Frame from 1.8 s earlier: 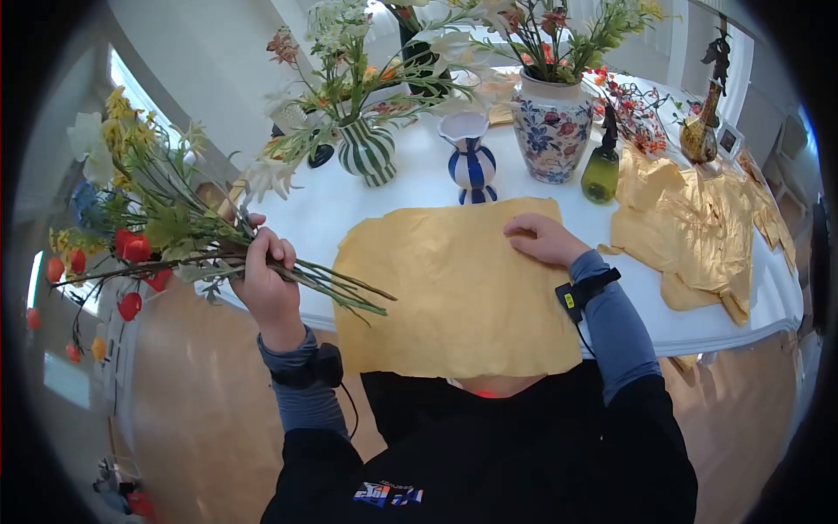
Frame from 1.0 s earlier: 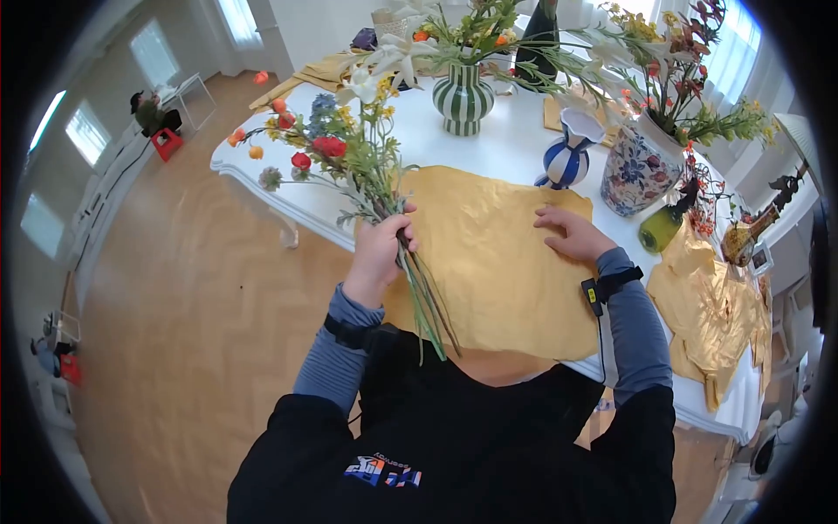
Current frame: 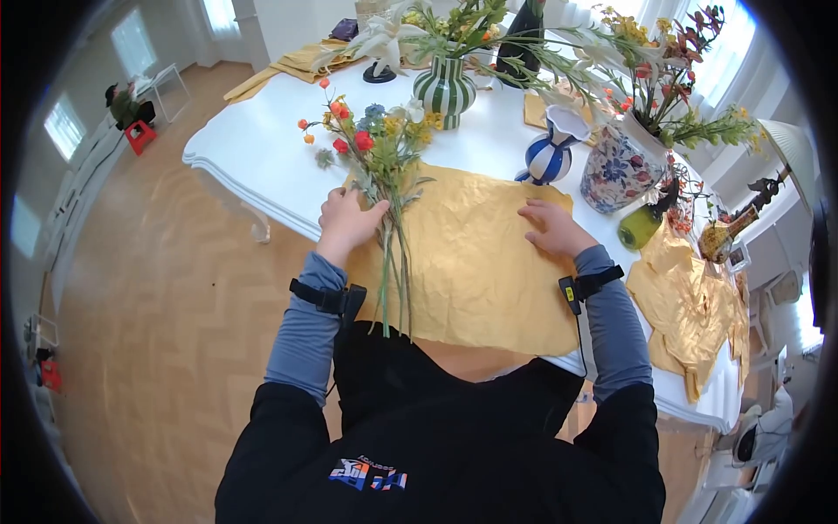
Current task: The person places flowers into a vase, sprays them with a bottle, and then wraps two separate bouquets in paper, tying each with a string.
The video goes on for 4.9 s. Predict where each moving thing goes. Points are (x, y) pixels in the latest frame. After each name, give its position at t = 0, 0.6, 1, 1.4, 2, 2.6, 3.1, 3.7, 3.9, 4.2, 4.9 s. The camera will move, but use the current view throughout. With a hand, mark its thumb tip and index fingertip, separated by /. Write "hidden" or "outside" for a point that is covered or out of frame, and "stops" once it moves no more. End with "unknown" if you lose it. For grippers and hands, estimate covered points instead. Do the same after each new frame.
mixed red, yellow and blue flower bouquet: (380, 157) (380, 160) (383, 161) (377, 162) (386, 133) (400, 139) (394, 142) (399, 137) stops
yellow wrapping paper sheet: (469, 262) (456, 271) (467, 252) (474, 244) (477, 235) (472, 275) (463, 275) (483, 245) stops
left hand: (383, 207)/(356, 192) (362, 222)/(365, 207) (370, 217)/(374, 204) (371, 213)/(370, 198) (414, 213)/(394, 175) (432, 216)/(427, 212) (405, 265)/(416, 262) (428, 224)/(439, 202) (433, 226)/(445, 201) (435, 227)/(448, 200) (433, 226)/(447, 193)
right hand: (529, 236)/(522, 212) (445, 253)/(432, 229) (393, 243)/(392, 218) (389, 233)/(394, 214) (407, 229)/(409, 219) (427, 255)/(436, 259) (432, 257)/(440, 263) (428, 268)/(427, 253) (415, 315)/(425, 304) (412, 296)/(437, 289) (409, 280)/(435, 272)

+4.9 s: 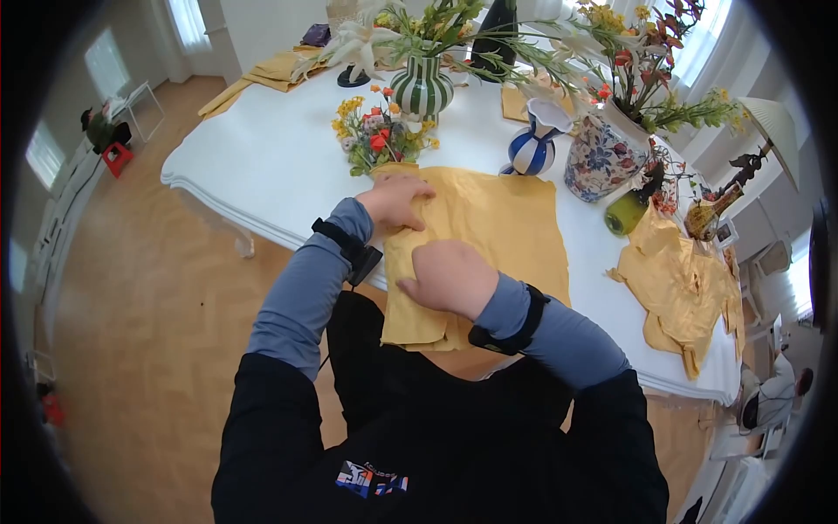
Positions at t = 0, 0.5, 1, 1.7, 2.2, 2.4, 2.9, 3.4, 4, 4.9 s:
mixed red, yellow and blue flower bouquet: (382, 139) (385, 135) (385, 127) (357, 128) (347, 136) (345, 131) (324, 137) (336, 144) (310, 157) (337, 134)
yellow wrapping paper sheet: (474, 242) (479, 240) (480, 226) (457, 219) (444, 220) (437, 219) (434, 219) (431, 233) (432, 227) (424, 238)
left hand: (421, 229)/(432, 195) (408, 193)/(419, 176) (400, 187)/(403, 194) (400, 186)/(392, 170) (359, 174)/(384, 166) (357, 174)/(385, 164) (377, 178)/(375, 169) (355, 176)/(388, 166) (380, 178)/(383, 171) (367, 181)/(393, 174)
right hand: (403, 287)/(427, 277) (398, 260)/(415, 254) (416, 253)/(421, 239) (411, 245)/(418, 240) (407, 246)/(406, 240) (409, 242)/(398, 247) (412, 263)/(429, 233) (421, 268)/(415, 260) (424, 273)/(437, 238) (442, 258)/(422, 265)

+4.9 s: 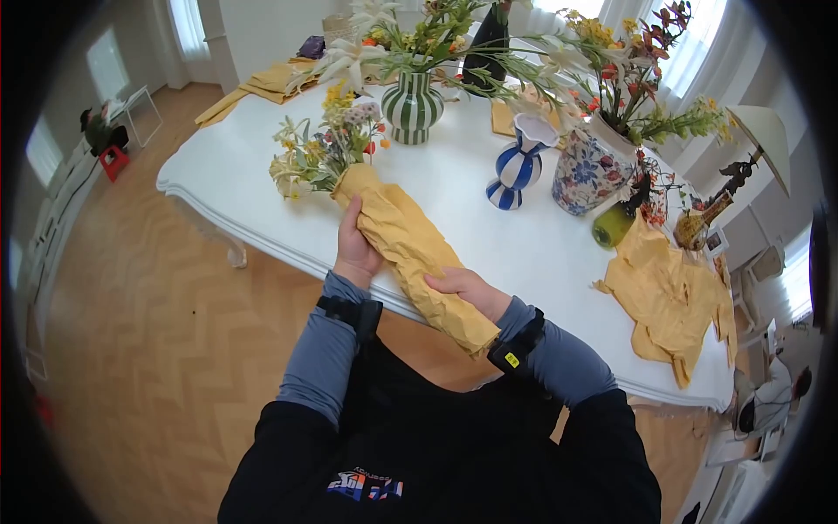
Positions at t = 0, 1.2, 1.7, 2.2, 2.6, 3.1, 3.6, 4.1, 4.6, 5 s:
mixed red, yellow and blue flower bouquet: (327, 148) (342, 163) (375, 140) (383, 142) (391, 141) (391, 144) (385, 143) (376, 138) (371, 152) (375, 147)
yellow wrapping paper sheet: (410, 252) (425, 256) (430, 250) (424, 256) (421, 258) (424, 259) (425, 259) (433, 257) (412, 260) (420, 270)
tan ribbon string: hidden hidden hidden hidden hidden (681, 239) (588, 266) (544, 251) (458, 228) (461, 222)
left hand: (356, 195)/(382, 188) (362, 172)/(374, 172) (426, 227)/(432, 219) (423, 229)/(425, 217) (421, 230)/(422, 216) (422, 230)/(424, 217) (424, 231)/(426, 215) (434, 235)/(435, 224) (410, 243)/(392, 236) (342, 223)/(338, 218)
right hand: (427, 271)/(408, 278) (451, 295)/(442, 264) (446, 280)/(436, 255) (552, 277)/(554, 263) (639, 281)/(647, 273) (684, 254)/(683, 256) (516, 229)/(515, 228) (430, 243)/(426, 234) (482, 220)/(479, 220) (506, 188)/(499, 195)

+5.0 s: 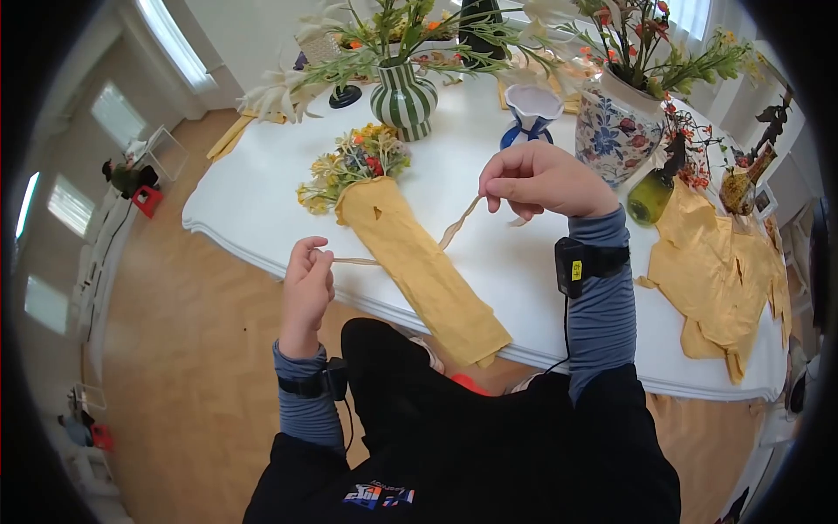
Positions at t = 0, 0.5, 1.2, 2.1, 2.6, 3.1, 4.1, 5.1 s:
tan ribbon string: (452, 232) (436, 219) (388, 234) (399, 235) (410, 234) (408, 240) (405, 241) (404, 225)
left hand: (332, 250)/(330, 243) (328, 221)/(337, 208) (390, 179)/(399, 169) (385, 238)/(387, 236) (416, 269)/(415, 260) (401, 254)/(397, 247) (399, 243)/(403, 239) (385, 237)/(387, 231)
right hand: (489, 188)/(484, 196) (452, 169)/(415, 149) (393, 234)/(386, 233) (404, 217)/(403, 232) (406, 216)/(404, 229) (403, 219)/(401, 233) (416, 247)/(412, 239) (428, 203)/(423, 213)

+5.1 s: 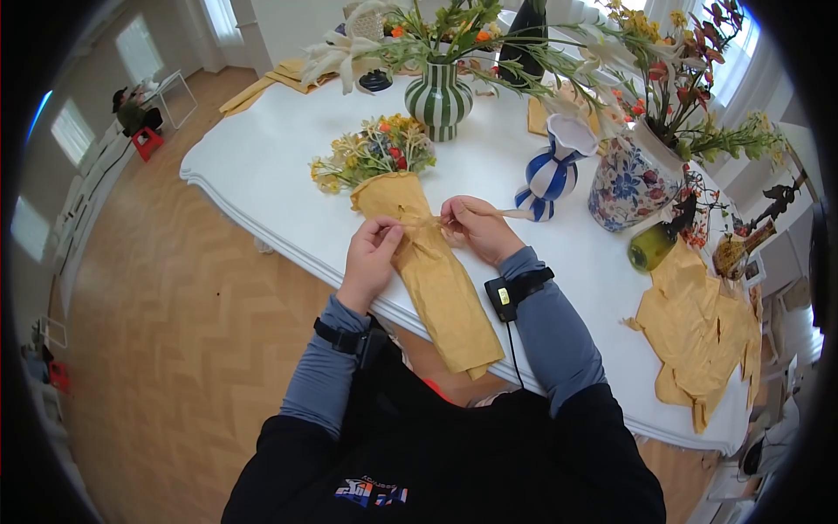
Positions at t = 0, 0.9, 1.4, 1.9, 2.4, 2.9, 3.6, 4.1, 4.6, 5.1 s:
mixed red, yellow and blue flower bouquet: (376, 152) (376, 152) (376, 152) (377, 152) (373, 146) (321, 103) (329, 104) stops
yellow wrapping paper sheet: (428, 270) (428, 270) (428, 270) (431, 270) (411, 262) (296, 189) (280, 178) stops
tan ribbon string: (423, 224) (431, 243) (428, 245) (435, 242) (416, 237) (344, 201) (303, 185) stops
left hand: (399, 232)/(400, 226) (381, 222)/(380, 220) (391, 224)/(388, 219) (418, 257)/(393, 251) (418, 257)/(386, 230) (295, 184)/(286, 158) (380, 174)/(370, 147) (485, 204)/(479, 197) (503, 201)/(503, 201) (500, 200)/(501, 199)
right hand: (449, 207)/(441, 216) (482, 180)/(475, 195) (441, 214)/(446, 194) (447, 228)/(445, 227) (430, 237)/(419, 227) (441, 229)/(432, 226) (523, 204)/(522, 197) (535, 192)/(539, 184) (557, 247)/(555, 239) (666, 279)/(671, 274)

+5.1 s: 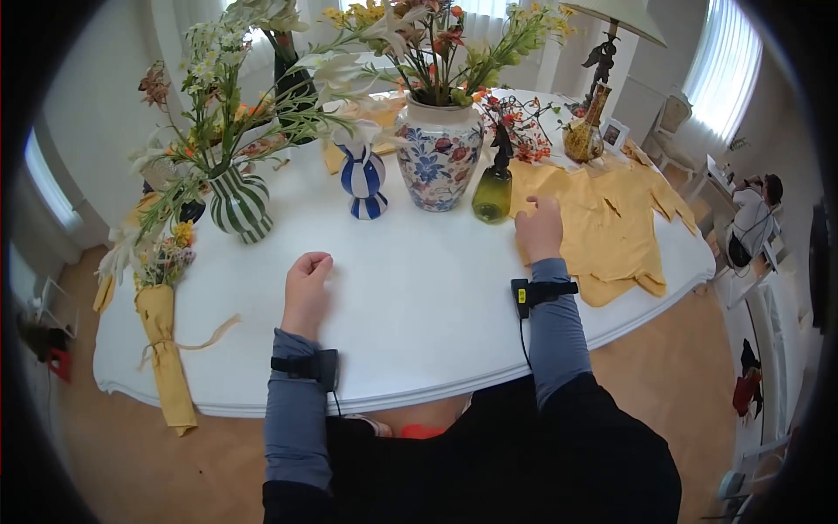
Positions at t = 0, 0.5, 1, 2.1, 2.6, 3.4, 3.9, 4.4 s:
torn yellow wrapping paper sheet: (592, 225) (585, 235) (479, 267) (399, 298) (369, 319) stops
white lily and greenery bouquet: (216, 115) (216, 115) (216, 115) (216, 115) (216, 115) (216, 115) (216, 109) (223, 96)
left hand: (329, 259)/(330, 257) (331, 259)/(331, 256) (361, 271)/(366, 258) (288, 288)/(296, 275) (251, 322)/(254, 318) (240, 209)/(202, 206) (243, 161)/(195, 162) (224, 147)/(208, 164)
right hand: (524, 211)/(527, 203) (509, 212)/(514, 219) (400, 302)/(400, 299) (449, 243)/(443, 238) (443, 259)/(438, 254) (428, 274)/(426, 271) stops

